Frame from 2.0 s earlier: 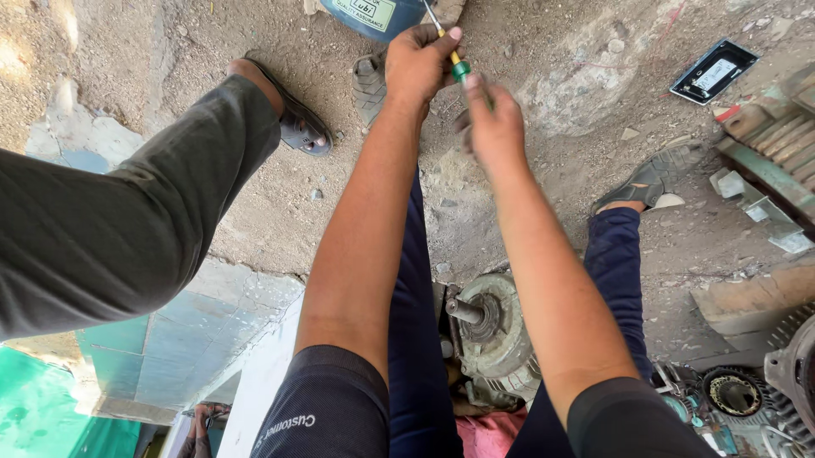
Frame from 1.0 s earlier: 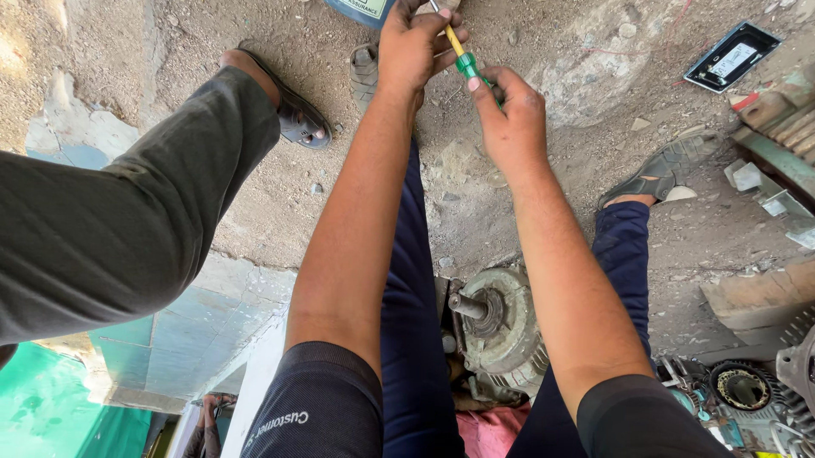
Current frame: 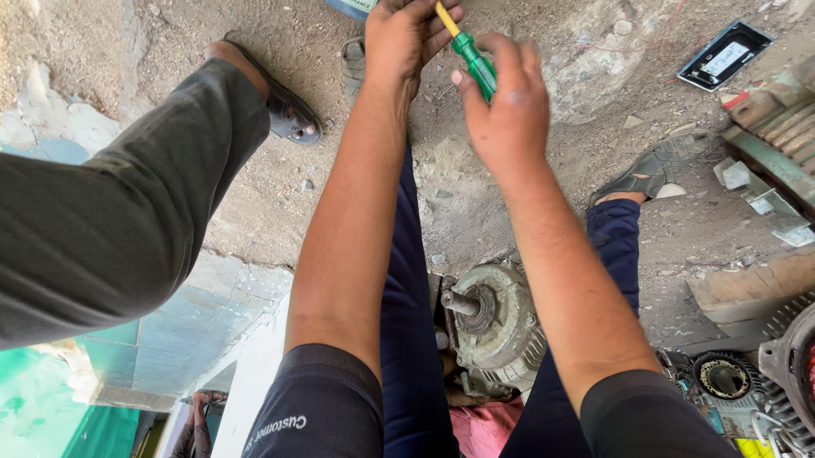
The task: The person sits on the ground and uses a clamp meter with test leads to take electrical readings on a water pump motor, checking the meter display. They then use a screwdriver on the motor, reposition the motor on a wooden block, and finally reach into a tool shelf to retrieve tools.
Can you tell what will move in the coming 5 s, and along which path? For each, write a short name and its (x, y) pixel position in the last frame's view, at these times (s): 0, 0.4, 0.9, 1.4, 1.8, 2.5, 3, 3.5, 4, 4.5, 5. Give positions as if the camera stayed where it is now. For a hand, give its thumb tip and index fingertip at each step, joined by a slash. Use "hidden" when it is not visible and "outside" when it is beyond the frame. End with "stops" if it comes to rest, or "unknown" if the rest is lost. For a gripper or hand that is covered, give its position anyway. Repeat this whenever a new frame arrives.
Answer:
green and yellow screwdriver: (460, 41) (460, 45) (455, 47) (458, 48) (460, 51) (521, 76) (567, 139) (718, 194) (701, 194) (510, 109) (431, 10)
left hand: outside outside outside outside outside outside (430, 4)/(439, 13) (730, 78)/(709, 70) (676, 74)/(662, 69) (235, 3)/(230, 2) outside
right hand: (460, 74)/(484, 52) (468, 76)/(481, 53) (457, 76)/(474, 53) (467, 74)/(467, 67) (473, 73)/(482, 54) (533, 101)/(531, 84) (582, 166)/(577, 149) (720, 219)/(715, 203) (699, 220)/(697, 206) (484, 95)/(490, 91) outside

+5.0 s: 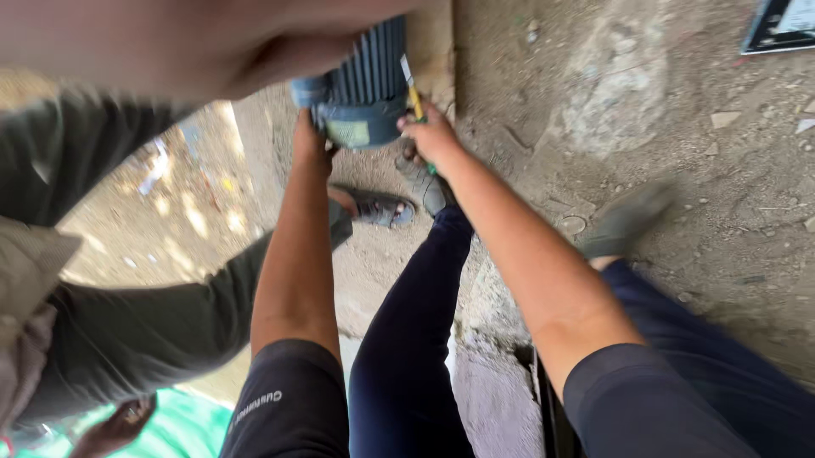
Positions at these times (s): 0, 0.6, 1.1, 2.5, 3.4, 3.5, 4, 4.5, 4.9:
green and yellow screwdriver: (419, 114) (403, 102) (407, 131) (345, 118) (337, 114) (336, 114) (348, 111) (353, 106) (352, 100)
left hand: (305, 96)/(319, 96) (248, 84)/(282, 78) (225, 137)/(256, 115) (319, 115)/(331, 108) (319, 112)/(334, 105) (318, 111)/(333, 104) (326, 101)/(339, 95) (328, 97)/(342, 92) (328, 90)/(343, 87)
right hand: (383, 108)/(400, 66) (351, 95)/(366, 44) (401, 145)/(392, 99) (359, 121)/(362, 108) (348, 119)/(353, 103) (346, 120)/(353, 102) (356, 120)/(382, 110) (361, 114)/(387, 108) (373, 106)/(378, 88)

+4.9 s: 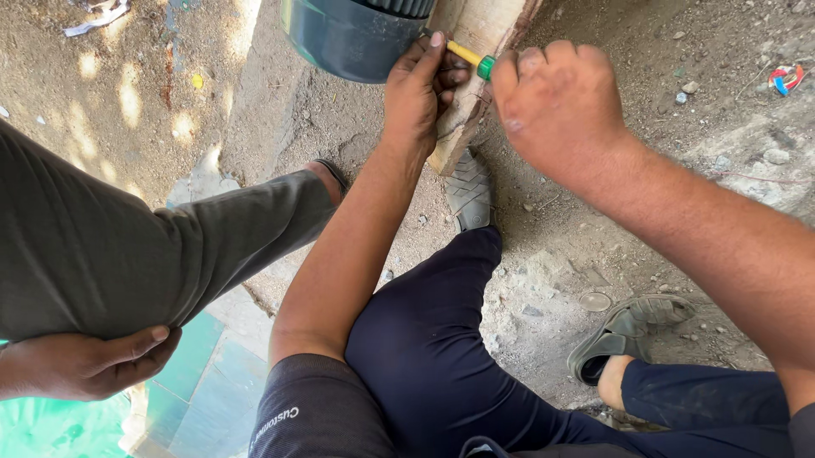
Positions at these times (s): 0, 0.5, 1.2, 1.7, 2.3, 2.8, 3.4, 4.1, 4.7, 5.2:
green and yellow screwdriver: (483, 64) (486, 70) (489, 71) (477, 73) (484, 72) (492, 68) (497, 66) (499, 68) (503, 67) (506, 59)
right hand: (506, 85)/(524, 67) (504, 75)/(514, 91) (508, 77)/(519, 98) (489, 95)/(509, 95) (501, 95)/(517, 107) (508, 94)/(520, 82) (518, 101)/(526, 73) (521, 104)/(527, 73) (524, 88)/(533, 59) (535, 96)/(537, 64)

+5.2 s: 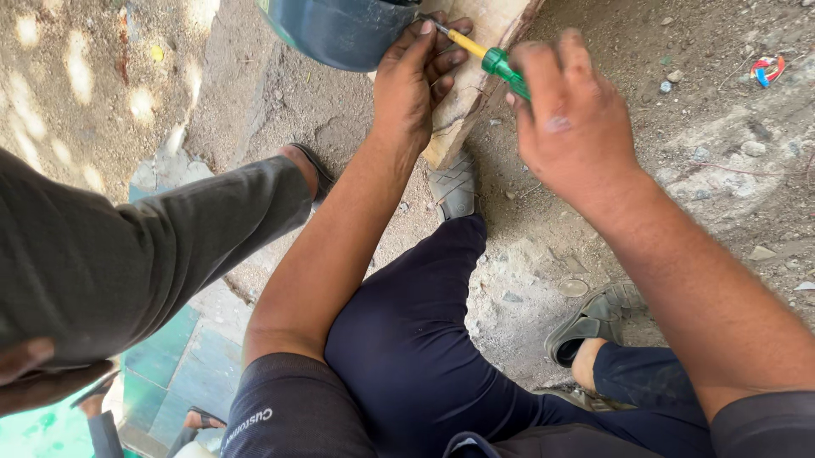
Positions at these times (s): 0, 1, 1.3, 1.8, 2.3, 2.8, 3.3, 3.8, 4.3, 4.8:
green and yellow screwdriver: (488, 56) (487, 59) (511, 67) (606, 93) (605, 95) (593, 98) (584, 93) (587, 95) (511, 73) (604, 64)
left hand: (425, 25)/(440, 20) (422, 27)/(437, 17) (426, 30)/(435, 16) (409, 18)/(425, 11) (398, 14)/(407, 9) (407, 13)/(412, 13) (402, 10)/(409, 3) (415, 20)/(421, 13) (424, 19)/(430, 5) outside
right hand: (517, 96)/(520, 63) (518, 99)/(524, 62) (542, 105)/(553, 74) (610, 114)/(625, 94) (604, 111)/(621, 92) (592, 117)/(608, 95) (589, 122)/(605, 99) (591, 127)/(606, 102) (531, 120)/(525, 81) (606, 119)/(612, 72)

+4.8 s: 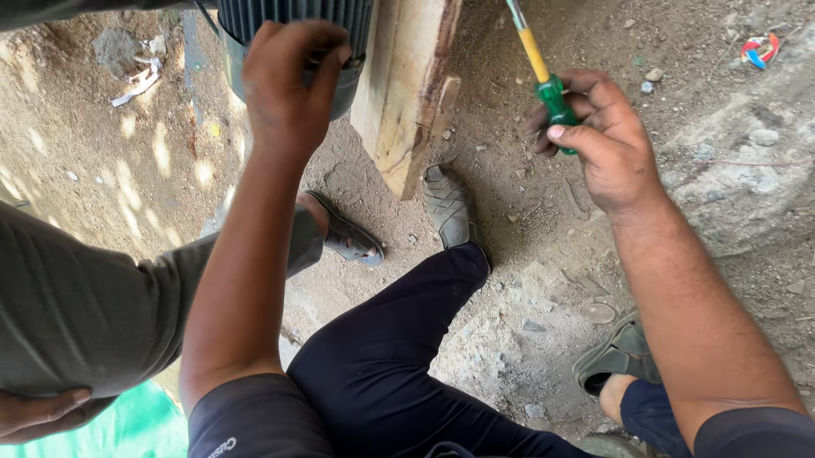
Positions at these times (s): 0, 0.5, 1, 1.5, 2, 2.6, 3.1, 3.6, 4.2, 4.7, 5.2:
green and yellow screwdriver: (545, 81) (574, 141) (668, 133) (649, 118) (508, 112) (500, 108) (505, 151) (690, 152) outside (703, 172) (727, 205)
blue motor fan cover: (290, 84) (290, 84) (290, 84) (290, 84) (418, 112) (416, 113) (422, 169) (639, 227) outside outside outside
left hand: (351, 45)/(342, 36) outside outside (471, 186)/(476, 179) (338, 40)/(377, 39) (335, 26)/(403, 28) (355, 100)/(417, 110) (544, 203)/(534, 162) (399, 177)/(396, 171) (431, 227)/(432, 226) (434, 227)/(430, 226)
right hand: (561, 135)/(556, 87) (563, 159)/(576, 123) (666, 151)/(683, 112) (616, 103)/(641, 90) (461, 86)/(500, 57) (470, 81)/(481, 56) (471, 149)/(473, 115) (666, 187)/(663, 135) outside (711, 195)/(718, 152) (716, 227)/(732, 190)

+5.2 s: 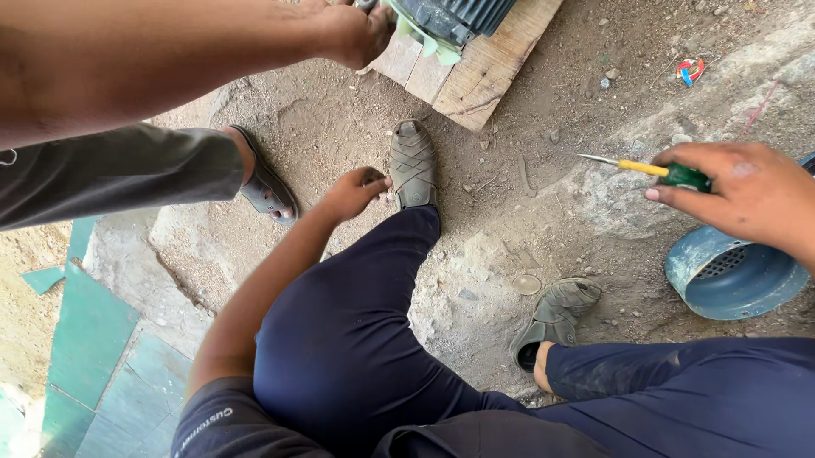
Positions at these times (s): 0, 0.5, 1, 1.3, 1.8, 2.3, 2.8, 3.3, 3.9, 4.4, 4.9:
green and yellow screwdriver: (665, 172) (701, 182) (649, 177) (532, 150) (414, 96) (414, 96) (414, 96) (414, 96) hidden hidden hidden
left hand: (390, 181)/(384, 183) (397, 88)/(400, 89) (416, 85)/(417, 85) (411, 123)/(411, 126) (412, 103)/(431, 121) (404, 115)/(416, 117) (397, 103)/(415, 108) (439, 388)/(404, 337) outside unknown
right hand: (647, 196)/(660, 170) (684, 208)/(695, 183) (645, 187)/(642, 163) (549, 165)/(541, 140) (496, 113)/(487, 89) (515, 151)/(515, 147) (569, 237)/(570, 219) outside outside outside unknown

